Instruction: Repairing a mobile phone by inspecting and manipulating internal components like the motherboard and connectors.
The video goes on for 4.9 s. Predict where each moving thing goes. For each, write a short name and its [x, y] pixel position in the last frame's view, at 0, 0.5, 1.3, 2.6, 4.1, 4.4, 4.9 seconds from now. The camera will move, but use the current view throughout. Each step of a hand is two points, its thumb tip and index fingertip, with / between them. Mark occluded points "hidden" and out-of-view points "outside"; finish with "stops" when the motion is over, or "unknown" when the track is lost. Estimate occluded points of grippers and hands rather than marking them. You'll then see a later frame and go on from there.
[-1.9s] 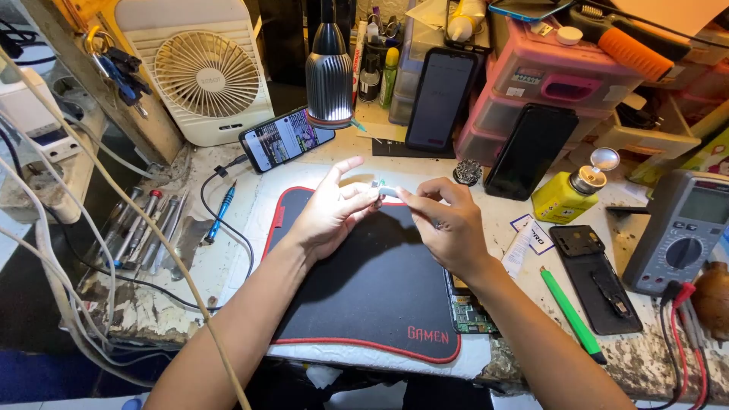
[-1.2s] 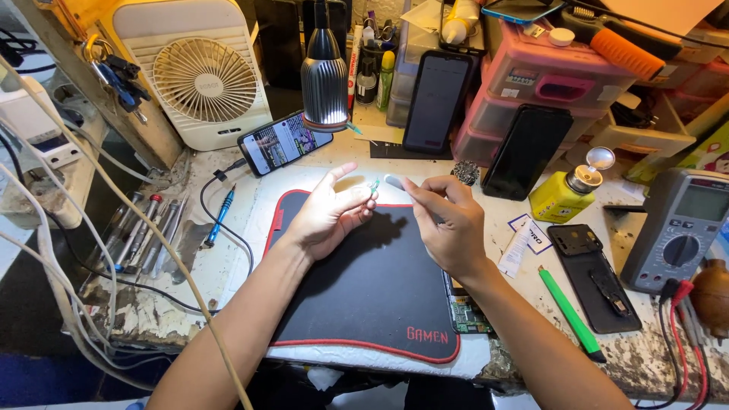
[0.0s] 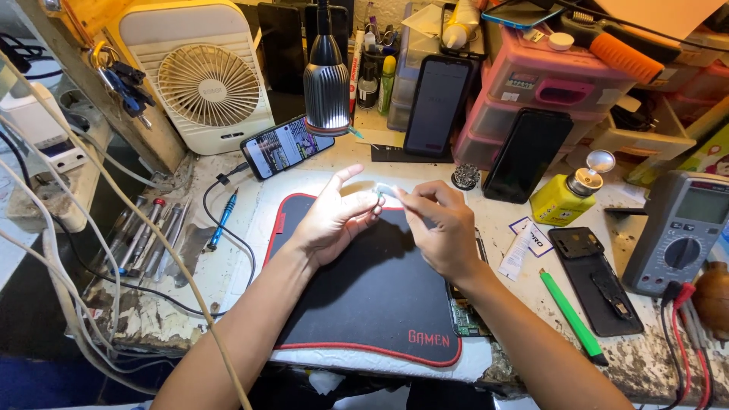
left hand: [374, 200]/[360, 168] [374, 199]/[346, 156] [377, 203]/[349, 153] [374, 196]/[347, 153] [377, 207]/[354, 161] stops
right hand: [404, 201]/[397, 203] [408, 210]/[393, 199] [412, 212]/[394, 204] [418, 204]/[403, 193] [420, 201]/[406, 195] [416, 208]/[399, 198] [415, 210]/[395, 201]

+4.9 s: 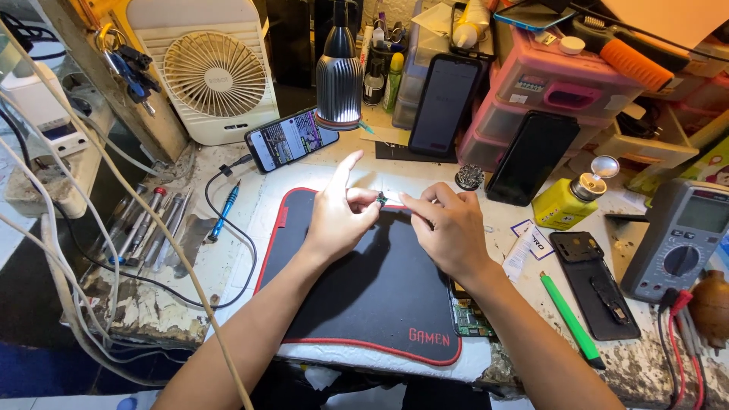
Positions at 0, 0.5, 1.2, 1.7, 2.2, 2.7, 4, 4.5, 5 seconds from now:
small green circuit board: [382, 198] [383, 198] [382, 197] [382, 198] [382, 197] [386, 193] [384, 195] [363, 185] [360, 187]
white toothbrush: [416, 207] [418, 203] [415, 203] [412, 207] [416, 203] [440, 189] [413, 195] [408, 204] [402, 233]
left hand: [375, 205]/[361, 152] [377, 207]/[360, 157] [377, 203]/[358, 161] [378, 205]/[361, 162] [379, 203]/[360, 161] [380, 200]/[362, 156] [383, 204]/[382, 200] [357, 192]/[355, 189] [356, 193]/[353, 191]
right hand: [419, 208]/[399, 198] [420, 204]/[403, 194] [415, 206]/[401, 195] [411, 209]/[395, 199] [413, 207]/[399, 197] [435, 188]/[426, 168] [398, 193]/[395, 195] [402, 206]/[393, 188] [392, 158]/[393, 153]

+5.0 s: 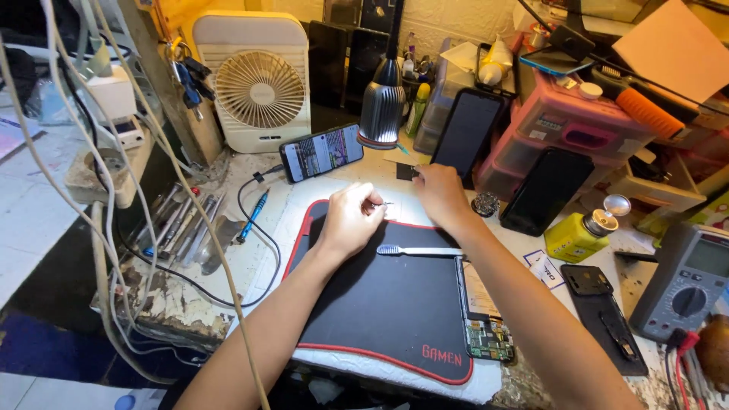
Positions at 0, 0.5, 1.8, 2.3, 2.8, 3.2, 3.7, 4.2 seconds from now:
small green circuit board: [385, 204] [385, 202] [408, 213] stops
left hand: [380, 209]/[378, 207] [381, 207]/[378, 206] [411, 217]/[403, 220] stops
right hand: [415, 179]/[415, 174] [409, 171]/[412, 172] [417, 218]/[424, 219] stops

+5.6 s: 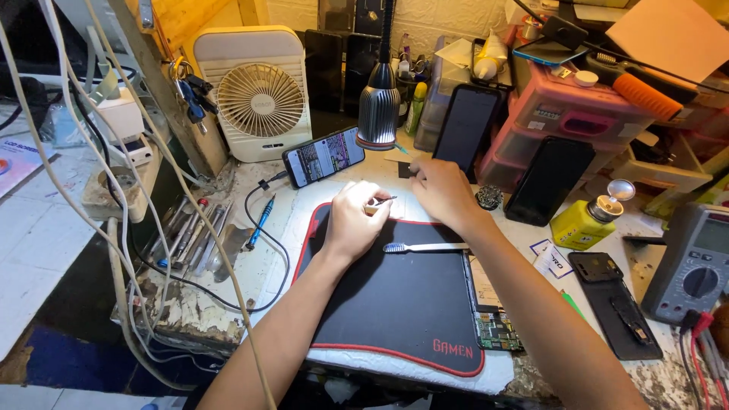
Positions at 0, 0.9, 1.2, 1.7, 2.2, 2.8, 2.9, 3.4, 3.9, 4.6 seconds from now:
small green circuit board: [387, 198] [394, 201] [395, 202] [396, 204] [399, 201] [404, 201] [405, 200] [416, 213] [421, 216] [404, 203]
white toothbrush: [427, 247] [423, 212] [420, 213] [422, 221] [423, 215] [435, 204] [440, 201] stops
left hand: [387, 201]/[390, 199] [393, 205]/[394, 204] [395, 207]/[394, 205] [394, 206]/[395, 205] [395, 205]/[396, 203] [403, 209]/[401, 204] [406, 205]/[401, 193] [407, 205]/[410, 210] [410, 216]/[413, 226] [399, 208]/[401, 204]
right hand: [413, 179]/[412, 171] [434, 220]/[411, 199] [429, 225]/[411, 200] [425, 228]/[407, 206] [423, 222]/[412, 201] [437, 212]/[428, 189] [441, 208]/[436, 184] [435, 213]/[435, 197] [437, 209]/[435, 197] [445, 197]/[434, 197]

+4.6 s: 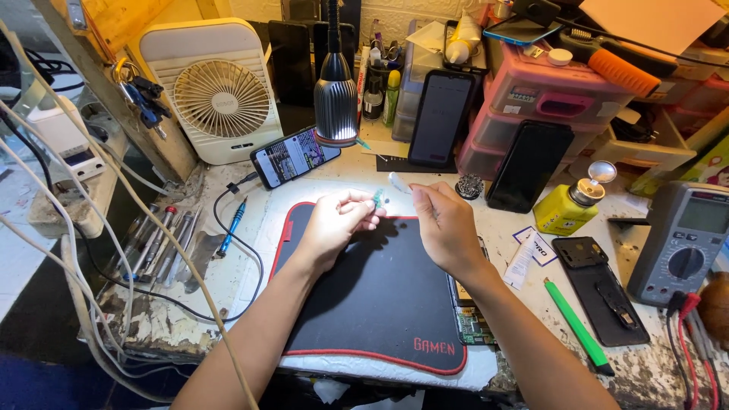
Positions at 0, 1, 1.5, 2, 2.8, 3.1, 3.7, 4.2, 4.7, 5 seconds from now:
small green circuit board: [378, 198] [379, 206] [375, 203] [377, 206] [380, 209] [378, 208] [369, 203] [373, 221] [378, 225] [378, 225]
white toothbrush: [416, 196] [435, 189] [576, 251] [602, 239] [604, 252] stops
opened phone with exposed motherboard: [470, 298] [470, 298] [470, 298] [470, 298] [470, 298] [469, 287] [409, 250] [415, 255] stops
left hand: [373, 204]/[376, 199] [375, 211]/[376, 205] [368, 211]/[369, 203] [372, 212]/[372, 206] [376, 217]/[377, 211] [373, 215]/[374, 210] [365, 211]/[367, 204] [365, 226]/[371, 221] stops
right hand: [417, 190]/[408, 190] [428, 182]/[427, 185] [571, 254]/[566, 252] [607, 261]/[605, 257] [537, 252]/[543, 258] [441, 293]/[471, 248] [407, 277]/[406, 226] [405, 280]/[419, 219] stops

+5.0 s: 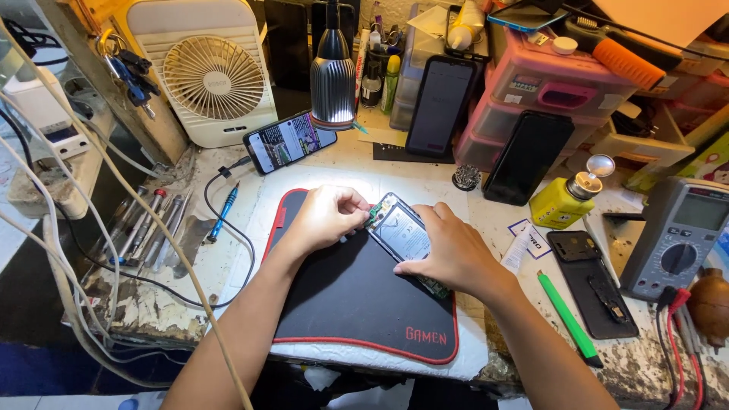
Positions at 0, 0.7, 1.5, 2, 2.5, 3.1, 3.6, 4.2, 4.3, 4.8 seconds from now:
small green circuit board: [374, 213] [374, 210] [376, 212] [376, 211] [372, 212] [375, 201] [382, 196] [383, 204] stops
left hand: [363, 218]/[367, 215] [365, 219]/[368, 214] [366, 217]/[368, 215] [366, 219]/[367, 216] [367, 222]/[370, 215] [376, 206]/[376, 206] [378, 198]/[386, 194] [382, 211]/[393, 194] stops
right hand: [398, 267]/[414, 209] [398, 267]/[414, 209] [398, 267]/[413, 205] [397, 268]/[410, 206] [396, 270]/[400, 193] [401, 260]/[407, 190] [401, 253]/[411, 183] [393, 202]/[388, 202] [392, 203]/[388, 204] [402, 200]/[400, 199]

